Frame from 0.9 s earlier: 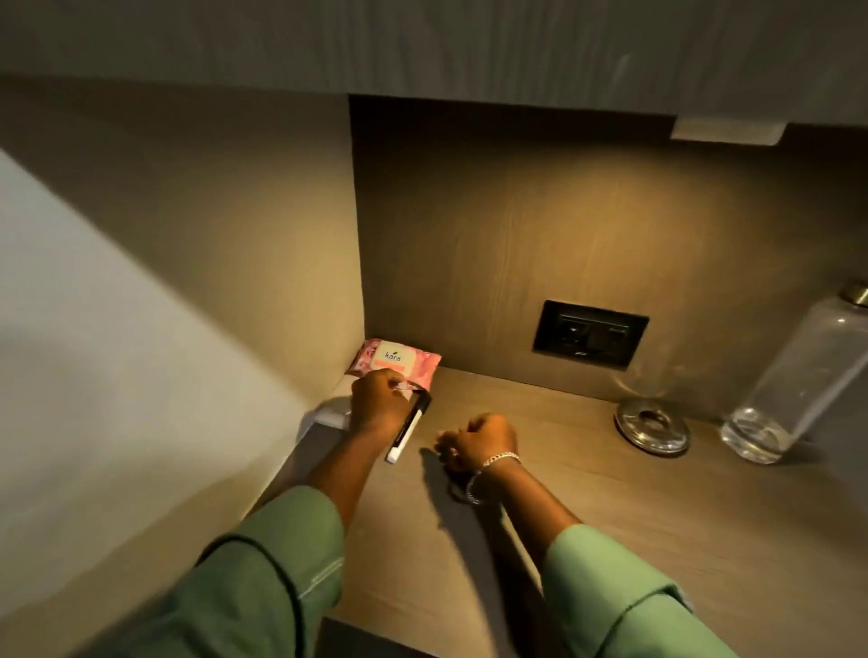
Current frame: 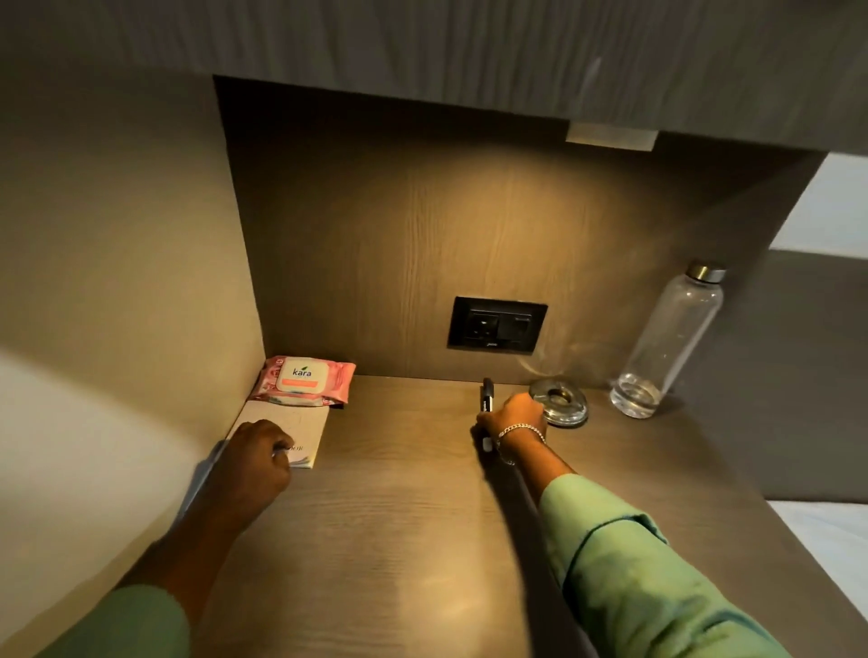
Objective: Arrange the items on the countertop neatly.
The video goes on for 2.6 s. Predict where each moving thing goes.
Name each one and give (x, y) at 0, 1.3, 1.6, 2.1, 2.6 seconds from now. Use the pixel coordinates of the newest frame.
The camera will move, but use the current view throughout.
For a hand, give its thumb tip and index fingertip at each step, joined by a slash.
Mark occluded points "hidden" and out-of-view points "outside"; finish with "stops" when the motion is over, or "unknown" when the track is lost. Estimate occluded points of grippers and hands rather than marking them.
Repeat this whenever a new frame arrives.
white paperback book: (281, 433) (328, 443) (411, 438) (418, 422) (420, 425)
pink wet wipes pack: (304, 380) (318, 381) (334, 393) (334, 407) (343, 406)
left hand: (285, 457)/(288, 447) (301, 397)/(298, 386) (323, 408)/(318, 396) (328, 444)/(336, 410) (321, 441)/(336, 399)
right hand: (475, 415)/(495, 424) (381, 464)/(385, 469) (460, 484)/(455, 486) (416, 472)/(418, 468) (428, 470)/(426, 456)

